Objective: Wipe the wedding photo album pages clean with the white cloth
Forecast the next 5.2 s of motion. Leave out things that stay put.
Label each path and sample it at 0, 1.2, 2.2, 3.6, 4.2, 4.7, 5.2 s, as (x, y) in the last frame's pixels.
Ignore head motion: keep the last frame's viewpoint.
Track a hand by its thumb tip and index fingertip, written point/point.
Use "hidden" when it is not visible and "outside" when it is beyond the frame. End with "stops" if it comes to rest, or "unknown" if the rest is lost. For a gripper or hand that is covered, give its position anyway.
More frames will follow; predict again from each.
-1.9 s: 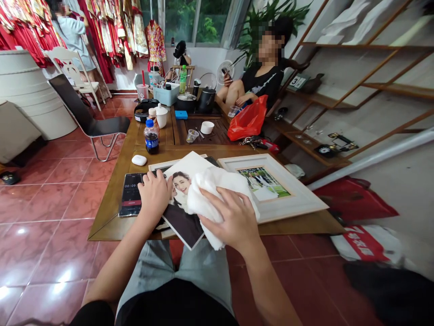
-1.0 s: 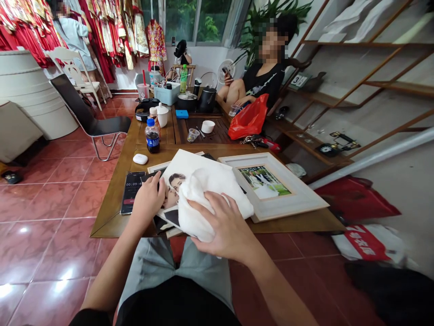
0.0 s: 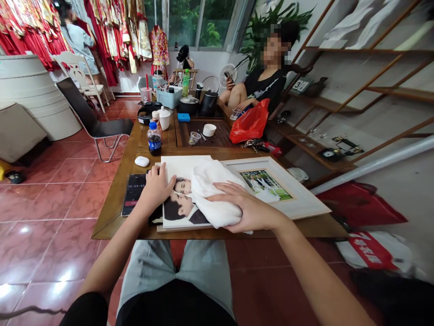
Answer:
white cloth: (216, 192) (197, 201) (196, 206) (225, 199) (208, 198) (193, 202) (217, 197)
left hand: (174, 177)/(166, 164) (184, 182)/(182, 165) (183, 177)/(188, 170) stops
right hand: (226, 225)/(206, 200) (178, 233)/(175, 205) (173, 239)/(174, 211) (208, 210)/(210, 191) (189, 220)/(189, 197) (174, 228)/(173, 201) (199, 215)/(197, 192)

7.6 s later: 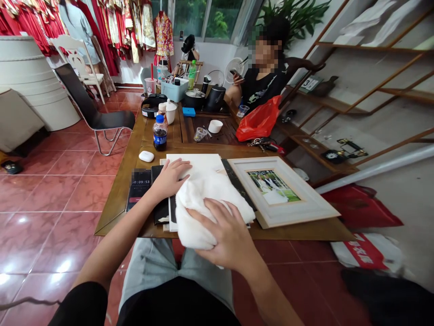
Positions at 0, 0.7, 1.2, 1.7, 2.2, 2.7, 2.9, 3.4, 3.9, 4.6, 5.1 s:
white cloth: (207, 208) (203, 207) (235, 203) (214, 200) (211, 199) (225, 187) (217, 186) (218, 177) (212, 167) (228, 200) (202, 208)
right hand: (193, 241)/(187, 210) (184, 239)/(181, 207) (218, 219)/(217, 195) (197, 223)/(193, 197) (196, 222)/(192, 195) (208, 197)/(210, 176) (200, 202)/(198, 179) (204, 192)/(204, 171) (198, 182)/(197, 161) (217, 224)/(210, 197) (185, 245)/(178, 211)

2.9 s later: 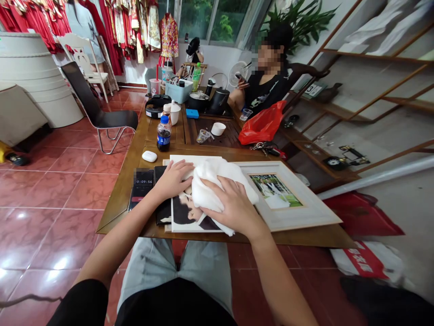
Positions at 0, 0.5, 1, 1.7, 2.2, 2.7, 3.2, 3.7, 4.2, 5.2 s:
white cloth: (220, 188) (222, 179) (215, 169) (231, 203) (205, 209) (236, 207) (217, 204) (218, 203) (235, 204) (241, 210)
right hand: (202, 204)/(202, 180) (206, 193)/(207, 172) (201, 183)/(201, 162) (219, 225)/(213, 199) (186, 246)/(181, 211) (217, 223)/(217, 198) (194, 223)/(195, 199) (192, 221)/(197, 197) (214, 218)/(218, 196) (221, 226)/(223, 203)

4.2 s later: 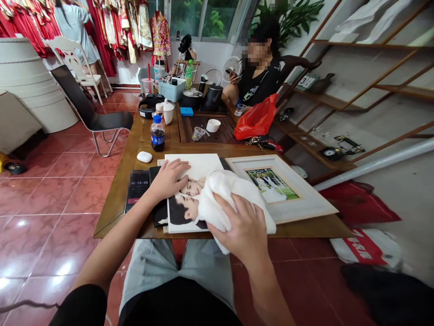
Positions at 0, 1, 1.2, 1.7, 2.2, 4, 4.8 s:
white cloth: (231, 201) (236, 206) (238, 206) (255, 206) (276, 179) (297, 184) (297, 184)
wedding portrait board with yellow stand: (198, 189) (198, 190) (198, 190) (200, 190) (198, 190) (249, 193) (204, 186)
left hand: (186, 177)/(191, 168) (186, 176)/(191, 168) (184, 173)/(189, 167) (168, 178)/(164, 167) (183, 159)/(181, 153) (170, 160)/(175, 153) (158, 193)/(172, 193)
right hand: (210, 216)/(213, 194) (217, 224)/(218, 200) (220, 223)/(222, 199) (249, 219)/(260, 197) (265, 182)/(269, 169) (297, 226)/(298, 207) (252, 189)/(242, 186)

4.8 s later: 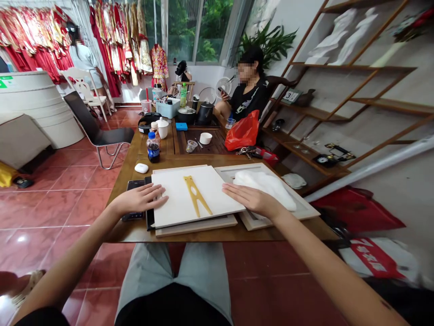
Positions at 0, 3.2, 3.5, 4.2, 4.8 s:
white cloth: (266, 188) (267, 178) (211, 196) (204, 195) (204, 180)
wedding portrait board with yellow stand: (193, 193) (190, 199) stops
right hand: (237, 195)/(225, 191) (261, 190)/(272, 169) (218, 218)/(209, 195) (196, 223)/(191, 201) (193, 195)/(192, 174)

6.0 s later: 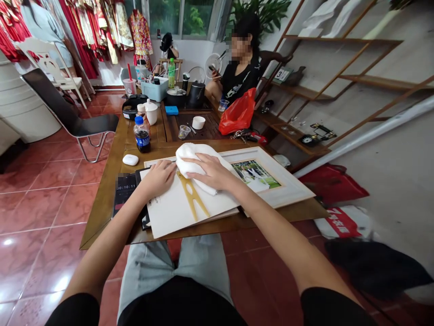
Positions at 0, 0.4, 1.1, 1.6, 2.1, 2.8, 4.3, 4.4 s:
white cloth: (201, 165) (197, 171) (206, 179) (212, 182) (212, 178) (213, 183) (221, 191) (222, 194)
right hand: (185, 174)/(180, 159) (186, 190)/(177, 173) (193, 201)/(187, 177) (201, 203)/(198, 181) (199, 189)/(200, 168) (202, 197)/(200, 177) (207, 209)/(206, 188) (208, 211)/(206, 190)

